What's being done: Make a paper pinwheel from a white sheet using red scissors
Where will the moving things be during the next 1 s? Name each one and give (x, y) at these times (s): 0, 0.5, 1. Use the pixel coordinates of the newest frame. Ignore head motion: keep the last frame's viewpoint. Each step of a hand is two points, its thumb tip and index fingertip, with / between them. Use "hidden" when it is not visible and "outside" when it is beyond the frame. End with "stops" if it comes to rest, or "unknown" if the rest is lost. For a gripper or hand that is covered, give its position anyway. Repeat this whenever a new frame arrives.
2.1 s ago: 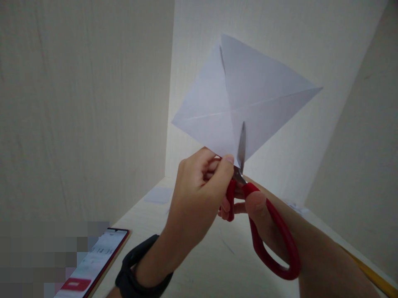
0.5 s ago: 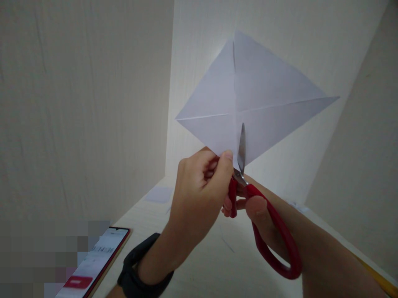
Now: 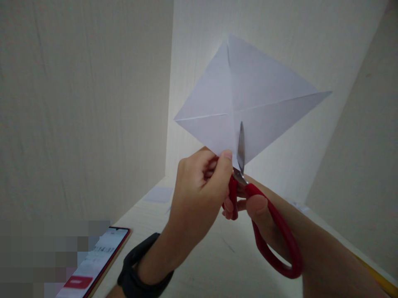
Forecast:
right hand: (256, 200)/(228, 213) (258, 201)/(225, 209) (254, 196)/(221, 203)

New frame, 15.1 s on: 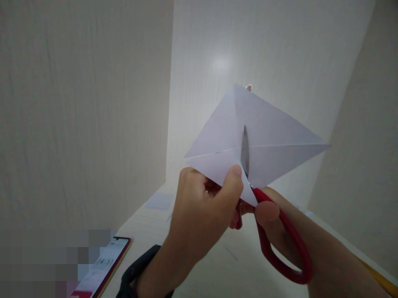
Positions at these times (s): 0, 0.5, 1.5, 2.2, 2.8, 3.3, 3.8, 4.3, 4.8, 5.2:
white creased paper square: (241, 146) (238, 150) (237, 154) (236, 154) (234, 153) (211, 144) (209, 201) (221, 214) (223, 226) (221, 230)
red-handled scissors: (255, 198) (258, 199) (259, 203) (256, 202) (256, 202) (241, 183) (229, 238) (228, 248) (232, 251) (233, 246)
left hand: (236, 164)/(236, 206) (230, 156)/(231, 181) (229, 160)/(225, 185) (226, 161)/(217, 188) (226, 161)/(218, 184) (208, 148)/(202, 158) (207, 203)/(204, 211) (216, 217)/(210, 228) (218, 227)/(209, 236) (216, 230)/(209, 238)
right hand: (257, 206)/(237, 224) (270, 217)/(240, 225) (271, 217)/(237, 226) (271, 209)/(235, 227) (270, 208)/(236, 227) (238, 187)/(237, 202) (228, 243)/(227, 243) (222, 242)/(209, 231) (224, 234)/(226, 238) (223, 219)/(224, 223)

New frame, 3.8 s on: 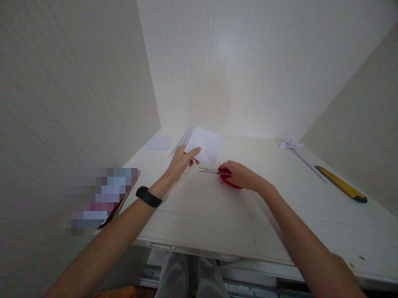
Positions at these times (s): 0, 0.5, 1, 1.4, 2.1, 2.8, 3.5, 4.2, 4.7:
white creased paper square: (205, 147) (217, 159) (218, 169) (216, 172) (217, 176) (212, 179) (211, 173) (211, 166) (212, 180)
red-handled scissors: (223, 174) (220, 183) (222, 186) (226, 187) stops
left hand: (201, 149)/(199, 156) (211, 162)/(205, 170) (212, 170)/(204, 177) (211, 172)/(204, 178) (211, 171)/(211, 172) (213, 175)/(213, 176) (213, 175)/(212, 170) (212, 163)/(210, 160) (212, 167)/(212, 165)
right hand: (222, 177)/(221, 177) (217, 178)/(205, 170) (218, 174)/(220, 176) (218, 165)/(219, 166) (217, 166)/(217, 166) (214, 173)/(214, 169) (215, 166)/(218, 161) (217, 166)/(222, 163) (213, 171)/(215, 170)

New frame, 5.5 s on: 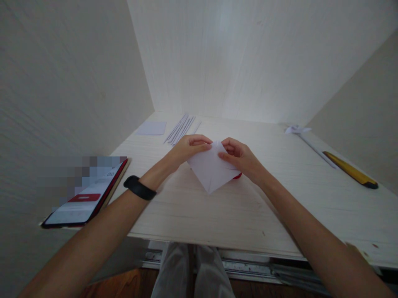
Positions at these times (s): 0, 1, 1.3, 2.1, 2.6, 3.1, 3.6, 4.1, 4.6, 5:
white creased paper square: (213, 165) (214, 170) (214, 169) (216, 172) (215, 173) (216, 174) (213, 172) stops
left hand: (215, 147)/(213, 147) (219, 152)/(217, 153) (219, 152)/(217, 152) (219, 151)/(216, 153) (219, 152)/(217, 153) (220, 154)/(217, 154) (220, 156)/(217, 155) (219, 156)/(214, 155) stops

